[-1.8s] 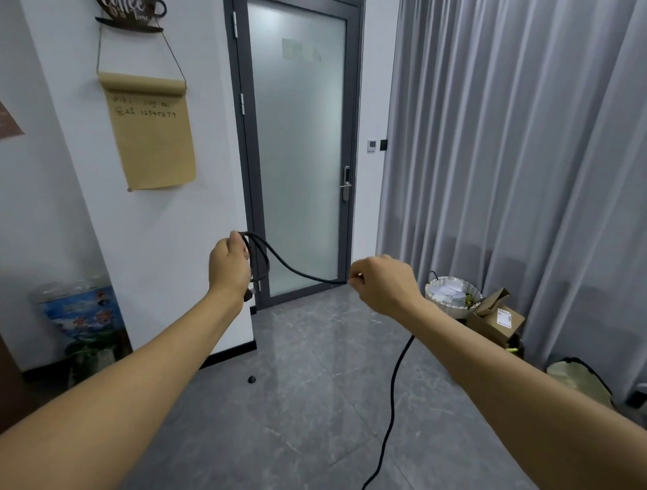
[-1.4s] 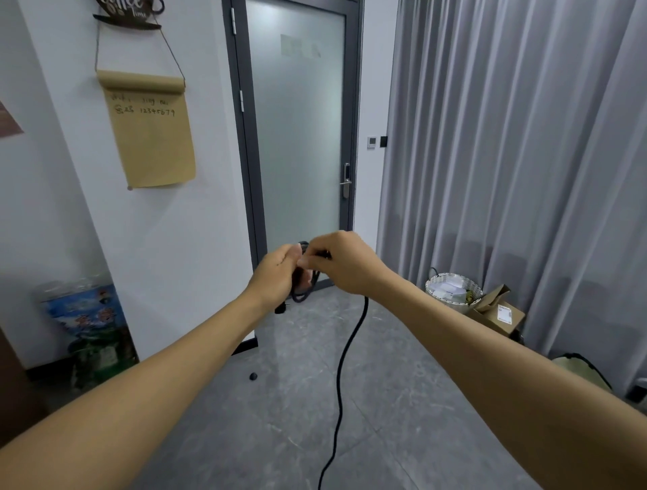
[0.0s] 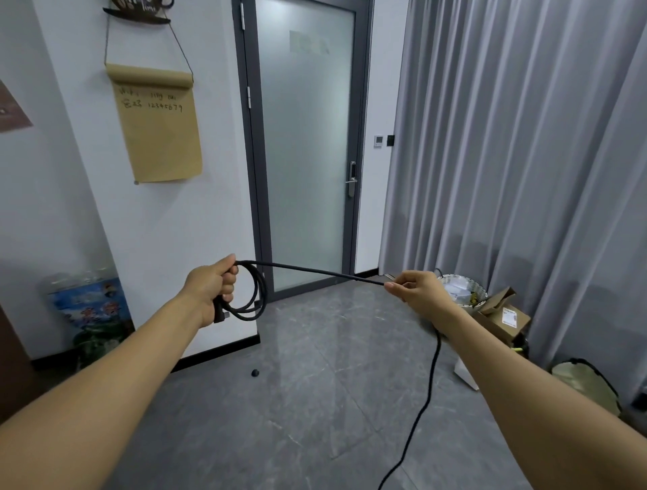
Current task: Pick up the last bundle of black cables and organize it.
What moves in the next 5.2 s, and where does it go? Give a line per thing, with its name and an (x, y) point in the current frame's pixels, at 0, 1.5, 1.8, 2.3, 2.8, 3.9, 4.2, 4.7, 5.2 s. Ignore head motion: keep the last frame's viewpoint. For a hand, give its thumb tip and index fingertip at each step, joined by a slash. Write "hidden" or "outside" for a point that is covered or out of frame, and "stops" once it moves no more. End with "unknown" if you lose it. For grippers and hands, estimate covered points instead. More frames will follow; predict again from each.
black cable: (248, 289) (302, 308) (267, 277) (258, 252) (294, 264) (243, 269) (226, 260) (268, 264) (308, 297)
left hand: (236, 255)/(235, 271) (311, 272)/(285, 285) (264, 243)/(250, 260) (245, 212)/(237, 240) (284, 228)/(288, 254) (220, 234)/(217, 255) (205, 228)/(201, 248) (257, 227)/(256, 262) (300, 245)/(299, 278)
right hand: (382, 283)/(391, 293) (353, 279)/(370, 291) (390, 275)/(395, 293) (391, 249)/(393, 261) (300, 272)/(301, 275) (369, 260)/(373, 271) (367, 264)/(368, 270) (282, 279)/(293, 282) (295, 263)/(320, 260)

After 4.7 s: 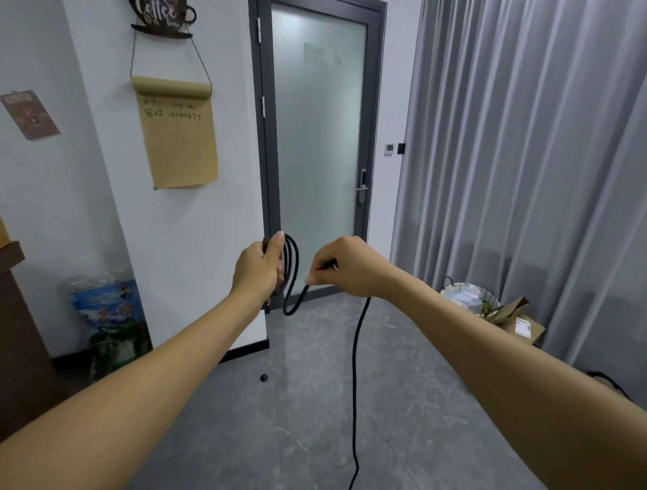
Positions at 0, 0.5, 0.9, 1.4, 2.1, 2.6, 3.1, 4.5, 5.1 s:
black cable: (289, 265) (328, 297) (310, 321) (251, 291) (297, 270) (325, 301) (324, 304) (331, 296) (293, 276)
left hand: (279, 229)/(278, 262) (320, 247)/(320, 278) (331, 284)/(302, 296) (257, 257)/(244, 272) (290, 241)/(283, 266) (311, 247)/(316, 280) (318, 258)/(303, 285) (319, 244)/(325, 278) (275, 235)/(272, 263)
right hand: (304, 279)/(313, 282) (316, 264)/(340, 261) (332, 278)/(345, 282) (387, 279)/(391, 293) (311, 293)/(305, 295) (301, 279)/(304, 277) (322, 266)/(345, 272) (344, 247)/(342, 279) (368, 274)/(368, 283)

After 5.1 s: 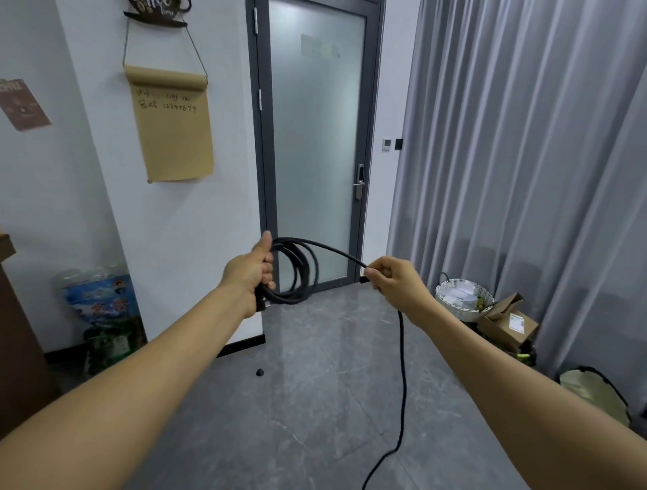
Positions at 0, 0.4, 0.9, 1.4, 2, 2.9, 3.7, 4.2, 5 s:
black cable: (290, 271) (252, 263) (303, 303) (329, 307) (317, 315) (243, 286) (310, 304) (323, 317) (242, 290)
left hand: (272, 230)/(269, 258) (234, 222)/(238, 254) (304, 239)/(298, 281) (306, 237)/(312, 287) (314, 270)/(309, 291) (237, 259)/(230, 275) (307, 265)/(309, 291) (317, 256)/(317, 292) (236, 253)/(232, 269)
right hand: (365, 269)/(366, 279) (355, 280)/(351, 285) (295, 287)/(292, 285) (306, 278)/(316, 275) (310, 276)/(318, 281) (376, 275)/(377, 282) (292, 283)/(314, 268) (312, 270)/(330, 283) (390, 282)/(399, 290)

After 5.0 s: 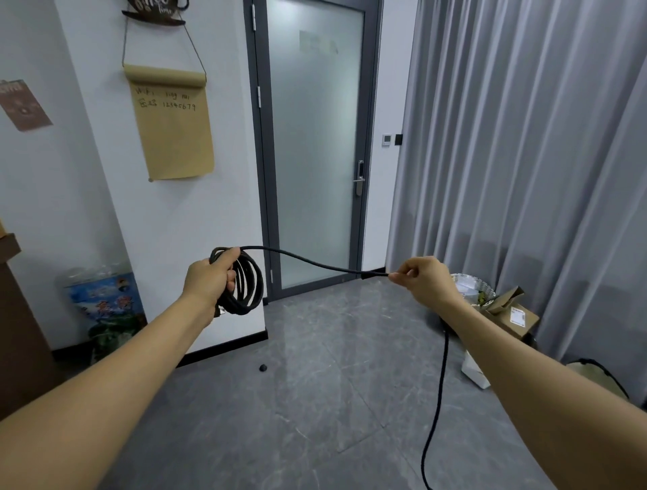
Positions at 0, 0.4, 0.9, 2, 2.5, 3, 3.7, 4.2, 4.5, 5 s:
black cable: (243, 282) (266, 268) (317, 286) (276, 304) (253, 288) (306, 296) (314, 292) (320, 303) (299, 297) (235, 277)
left hand: (237, 246)/(233, 262) (270, 237)/(264, 260) (305, 236)/(309, 274) (272, 281)/(265, 287) (256, 268)/(254, 280) (296, 256)/(304, 277) (311, 263)/(309, 273) (321, 278)/(311, 289) (291, 265)/(284, 278) (224, 245)/(220, 257)
right hand: (388, 274)/(397, 281) (317, 286)/(319, 287) (308, 263)/(305, 270) (361, 285)/(367, 293) (348, 290)/(342, 290) (297, 273)/(298, 274) (318, 292)/(328, 262) (321, 274)/(340, 280) (353, 271)/(357, 280) (395, 278)/(393, 282)

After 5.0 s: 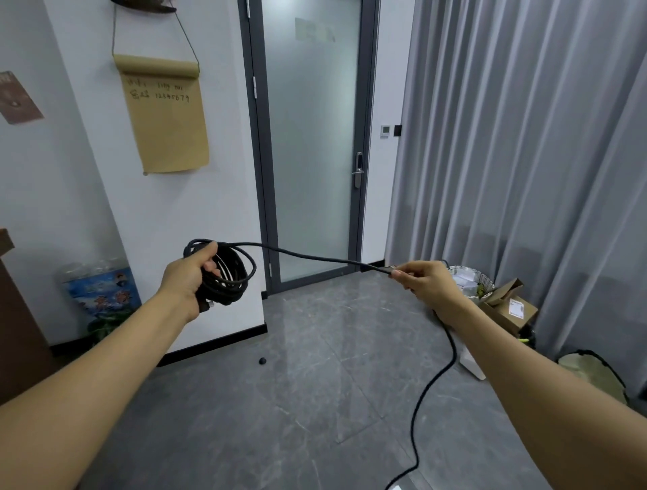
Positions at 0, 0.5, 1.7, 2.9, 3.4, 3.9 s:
black cable: (225, 272) (239, 276) (239, 266) (337, 284) (311, 305) (250, 291)
left hand: (214, 239)/(209, 252) (237, 244)/(238, 264) (231, 235)/(237, 255) (326, 236)/(333, 271) (310, 286)/(294, 290) (247, 265)/(240, 270)
right hand: (390, 272)/(388, 275) (329, 254)/(334, 257) (386, 243)/(397, 264) (319, 253)/(335, 252) (337, 272)/(345, 280) (384, 274)/(387, 283)

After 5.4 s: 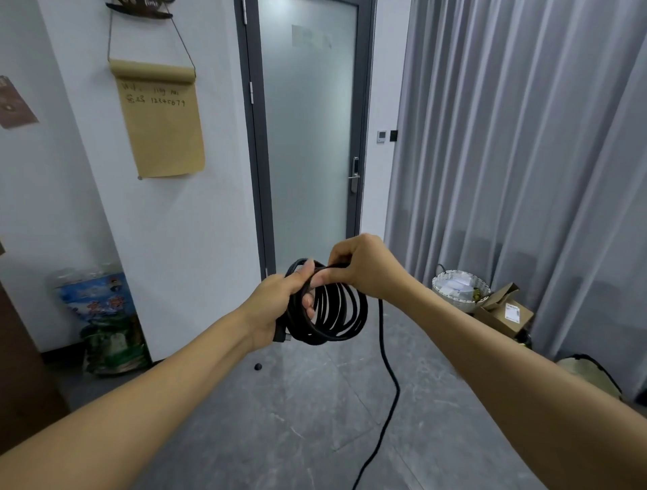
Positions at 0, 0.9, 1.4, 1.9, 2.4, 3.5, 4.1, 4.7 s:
black cable: (328, 306) (330, 341) (333, 338) (313, 312) (260, 297) (326, 322) (289, 315) (271, 288)
left hand: (317, 259)/(316, 290) (329, 329)/(314, 321) (334, 304)/(321, 321) (307, 280)/(296, 299) (249, 267)/(244, 289) (316, 273)/(314, 311) (286, 294)/(272, 313) (265, 273)/(247, 284)
right hand: (307, 281)/(334, 278) (322, 298)/(322, 285) (330, 296)/(338, 292) (347, 287)/(360, 304) (377, 288)/(381, 301) (302, 307)/(326, 294) (366, 287)/(371, 302) (366, 291)/(361, 299)

